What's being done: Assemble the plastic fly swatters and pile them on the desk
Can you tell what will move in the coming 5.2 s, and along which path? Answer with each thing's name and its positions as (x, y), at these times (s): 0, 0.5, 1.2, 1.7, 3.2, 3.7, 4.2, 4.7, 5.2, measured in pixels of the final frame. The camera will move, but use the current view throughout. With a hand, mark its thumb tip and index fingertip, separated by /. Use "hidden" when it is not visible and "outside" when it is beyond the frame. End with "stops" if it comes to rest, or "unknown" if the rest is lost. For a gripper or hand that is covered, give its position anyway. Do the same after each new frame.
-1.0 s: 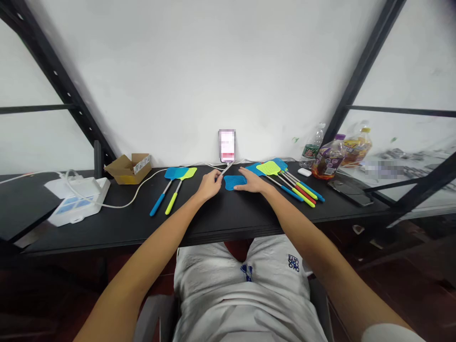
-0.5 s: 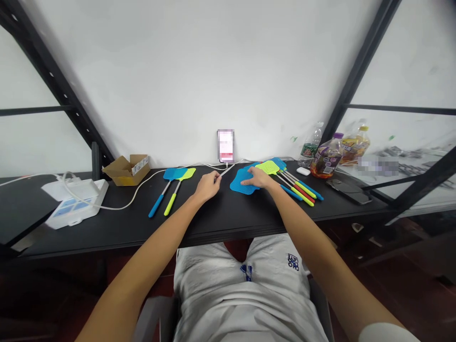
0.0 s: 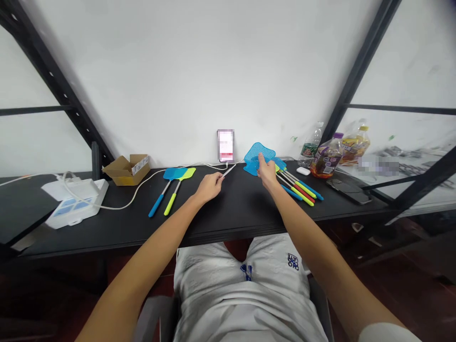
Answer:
blue fly swatter head: (259, 157) (254, 154) (250, 158) (242, 156) (192, 175) (194, 173) (195, 173) stops
metal swatter handle with blue grip: (219, 180) (220, 180) (220, 182) (213, 191) (181, 199) (182, 196) (185, 195) stops
blue fly swatter: (279, 184) (279, 184) (279, 184) (279, 184) (273, 182) (267, 179) (263, 169) (280, 154) (282, 155)
left hand: (223, 178)/(225, 183) (224, 179)/(225, 184) (222, 181)/(225, 185) (228, 180)/(224, 185) (187, 188)/(183, 188) (190, 185)/(185, 186) (192, 184)/(188, 186) stops
right hand: (256, 152)/(258, 164) (251, 156)/(251, 162) (245, 162)/(248, 166) (243, 160)/(238, 169) (265, 182)/(265, 177) (259, 180)/(259, 175) (259, 162)/(258, 168) (284, 145)/(277, 156) (292, 147)/(280, 160)

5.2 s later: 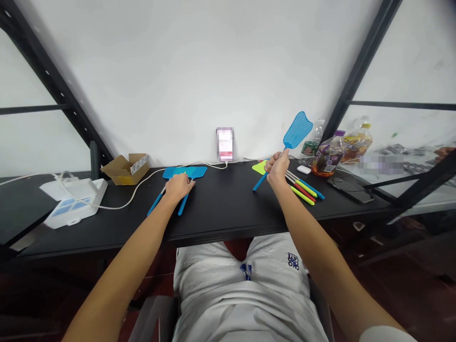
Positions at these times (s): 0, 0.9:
blue fly swatter: (282, 153) (272, 162)
left hand: (193, 182)/(188, 185) (250, 189)/(246, 190)
right hand: (292, 146)/(280, 159) (285, 153)/(275, 164)

